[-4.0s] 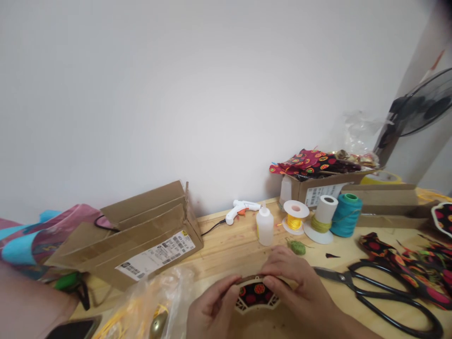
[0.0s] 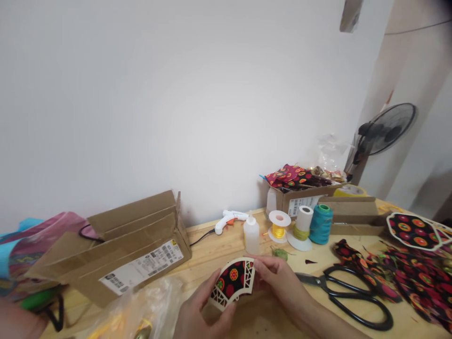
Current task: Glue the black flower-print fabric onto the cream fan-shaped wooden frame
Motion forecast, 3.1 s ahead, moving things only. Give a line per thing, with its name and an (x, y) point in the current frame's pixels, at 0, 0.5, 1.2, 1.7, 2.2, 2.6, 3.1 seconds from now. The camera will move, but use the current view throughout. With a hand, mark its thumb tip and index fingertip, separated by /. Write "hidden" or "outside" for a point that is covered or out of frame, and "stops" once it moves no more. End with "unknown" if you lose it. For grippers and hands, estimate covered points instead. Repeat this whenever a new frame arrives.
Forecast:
cream fan-shaped wooden frame with black flower-print fabric: (232, 282) (235, 282) (231, 274) (229, 277) (231, 277) (232, 277) (242, 294)
right hand: (253, 260)/(241, 260) (252, 269)/(244, 258) (254, 261)/(246, 254) (242, 289)/(243, 254) (244, 290)/(242, 254) (246, 293)/(246, 255) (257, 313)/(248, 266)

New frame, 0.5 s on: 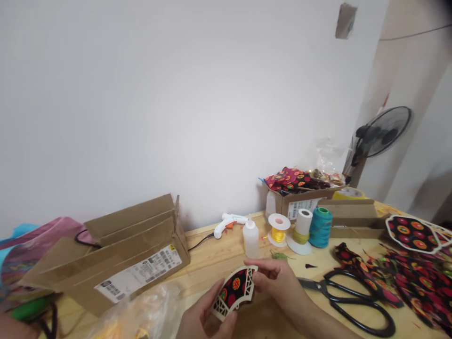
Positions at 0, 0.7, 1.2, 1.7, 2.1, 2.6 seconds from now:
cream fan-shaped wooden frame with black flower-print fabric: (234, 288) (230, 279) (228, 282) (230, 282) (231, 283) (242, 300)
right hand: (251, 274)/(244, 262) (254, 266)/(245, 259) (241, 295)/(242, 259) (243, 296)/(241, 259) (246, 299)/(245, 259) (256, 320)/(248, 271)

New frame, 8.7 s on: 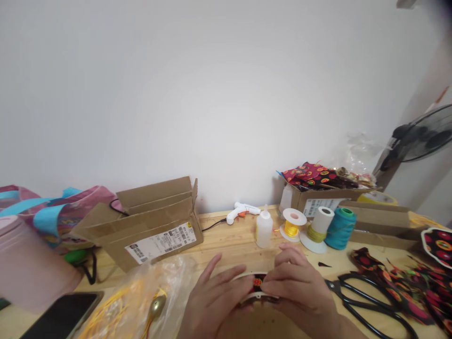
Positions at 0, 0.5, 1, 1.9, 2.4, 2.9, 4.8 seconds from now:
cream fan-shaped wooden frame with black flower-print fabric: (257, 286) (250, 275) (252, 277) (262, 298) (252, 280) (252, 275) hidden
left hand: (241, 303)/(252, 279) (231, 267)/(238, 256) (237, 278)/(242, 265) (252, 292)/(260, 278) (231, 267)/(233, 263) (222, 259)/(223, 263) unknown
right hand: (266, 295)/(261, 291) (283, 268)/(268, 257) (267, 267)/(261, 269) (259, 282)/(254, 280) (262, 263)/(256, 267) (264, 258)/(264, 277) unknown

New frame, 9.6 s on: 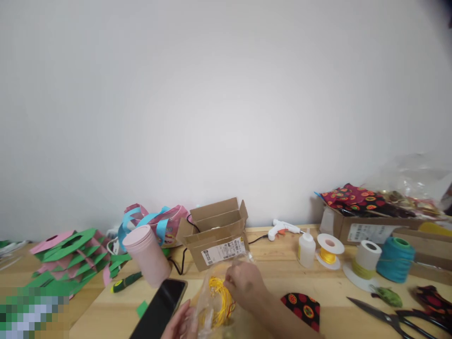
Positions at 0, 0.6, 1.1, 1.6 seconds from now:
yellow cord loop: hidden hidden (227, 279) (227, 241)
right hand: (229, 279)/(230, 282) (239, 271)/(235, 269) (232, 271)/(229, 271) (211, 211)/(213, 215)

